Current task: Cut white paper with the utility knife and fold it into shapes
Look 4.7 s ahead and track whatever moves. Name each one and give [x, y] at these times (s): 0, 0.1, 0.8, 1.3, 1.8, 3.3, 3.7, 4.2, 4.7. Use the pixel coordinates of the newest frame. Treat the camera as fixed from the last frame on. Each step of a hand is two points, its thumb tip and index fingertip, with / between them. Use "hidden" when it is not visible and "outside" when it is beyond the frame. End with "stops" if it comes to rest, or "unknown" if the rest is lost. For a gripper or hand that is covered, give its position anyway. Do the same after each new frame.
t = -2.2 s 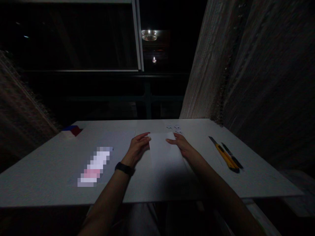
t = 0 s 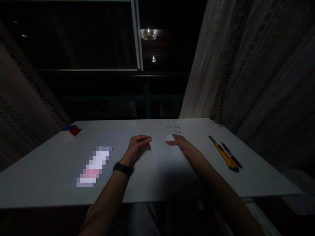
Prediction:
folded white paper: [166, 156] [166, 156] [162, 155] [160, 154] stops
left hand: [151, 140]/[150, 138] [150, 139]/[149, 137] [151, 138]/[148, 139] [148, 137]/[146, 133] [147, 136]/[145, 132] [147, 136]/[147, 136] [146, 136]/[145, 135] stops
right hand: [167, 144]/[165, 138] [167, 144]/[166, 138] [164, 141]/[167, 135] [163, 140]/[166, 134] [163, 141]/[166, 134] [164, 140]/[165, 135] [165, 138]/[167, 139] [165, 137]/[168, 143] [166, 140]/[171, 143]

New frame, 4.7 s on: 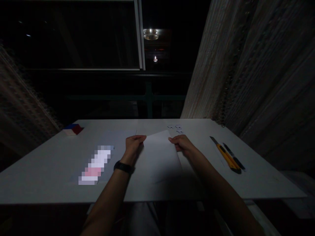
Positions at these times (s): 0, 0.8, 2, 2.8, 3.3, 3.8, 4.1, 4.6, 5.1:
folded white paper: [161, 153] [162, 145] [163, 147] [163, 146] [163, 142] stops
left hand: [146, 137]/[145, 137] [150, 136]/[149, 139] [149, 139]/[152, 139] [150, 136]/[150, 137] [154, 137]/[152, 131] [154, 137]/[150, 128] [153, 137]/[150, 128] stops
right hand: [168, 139]/[173, 143] [172, 132]/[174, 138] [175, 130]/[173, 136] [173, 131]/[172, 136] [175, 131]/[174, 137] [176, 130]/[173, 135] [178, 129]/[173, 134] [177, 129]/[174, 132] [174, 129]/[173, 131]

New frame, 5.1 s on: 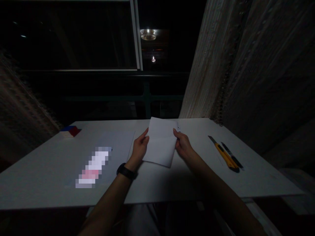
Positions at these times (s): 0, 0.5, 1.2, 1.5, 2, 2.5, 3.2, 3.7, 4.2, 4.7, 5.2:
folded white paper: [161, 141] [162, 141] [161, 144] [159, 148] [159, 149] [160, 149] [160, 152] stops
left hand: [150, 138]/[148, 129] [150, 138]/[149, 129] [152, 137]/[148, 132] [150, 135]/[146, 132] [150, 136]/[147, 132] [150, 136]/[147, 131] [150, 136]/[147, 132] [149, 136]/[147, 135] [149, 137]/[147, 137] [151, 138]/[148, 136] [149, 136]/[146, 133]
right hand: [173, 130]/[172, 131] [175, 130]/[175, 131] [175, 130]/[176, 133] [173, 132]/[173, 136] [170, 133]/[169, 134] [168, 135]/[167, 133] [167, 138]/[165, 135] [168, 136]/[167, 138] [172, 131]/[171, 135] [173, 131]/[173, 136] [172, 132]/[172, 138]

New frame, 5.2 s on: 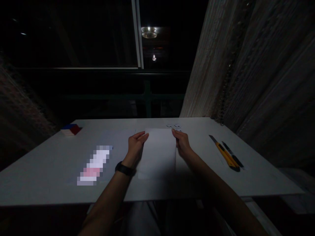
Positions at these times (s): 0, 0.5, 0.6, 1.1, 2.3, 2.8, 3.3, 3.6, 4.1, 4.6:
folded white paper: [159, 151] [158, 152] [159, 151] [157, 148] [161, 139] [159, 139] stops

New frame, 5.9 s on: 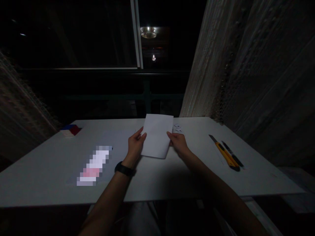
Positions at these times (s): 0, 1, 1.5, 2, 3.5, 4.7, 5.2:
folded white paper: [157, 136] [156, 134] [156, 134] [156, 133] [155, 133] stops
left hand: [147, 134]/[143, 128] [143, 132]/[141, 128] [145, 132]/[141, 129] [144, 133]/[141, 128] [143, 132]/[140, 128] [140, 131]/[138, 127] [144, 132]/[144, 131]
right hand: [168, 133]/[167, 139] [166, 134]/[165, 139] [166, 134]/[165, 138] [166, 134]/[165, 139] [164, 136]/[164, 141] [162, 138]/[164, 143] [166, 137]/[169, 142]

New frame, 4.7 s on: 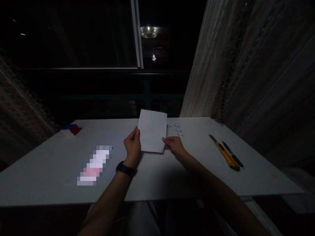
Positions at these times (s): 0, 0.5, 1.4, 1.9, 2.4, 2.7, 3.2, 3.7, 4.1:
folded white paper: [153, 131] [154, 131] [150, 138] [149, 138] [148, 137] [147, 137] stops
left hand: [140, 131]/[137, 127] [143, 132]/[144, 131] [144, 134]/[149, 132] [141, 132]/[147, 131] [139, 132]/[145, 131] [138, 132]/[142, 130] [136, 131]/[140, 130] [134, 131]/[138, 129] [137, 132]/[141, 131]

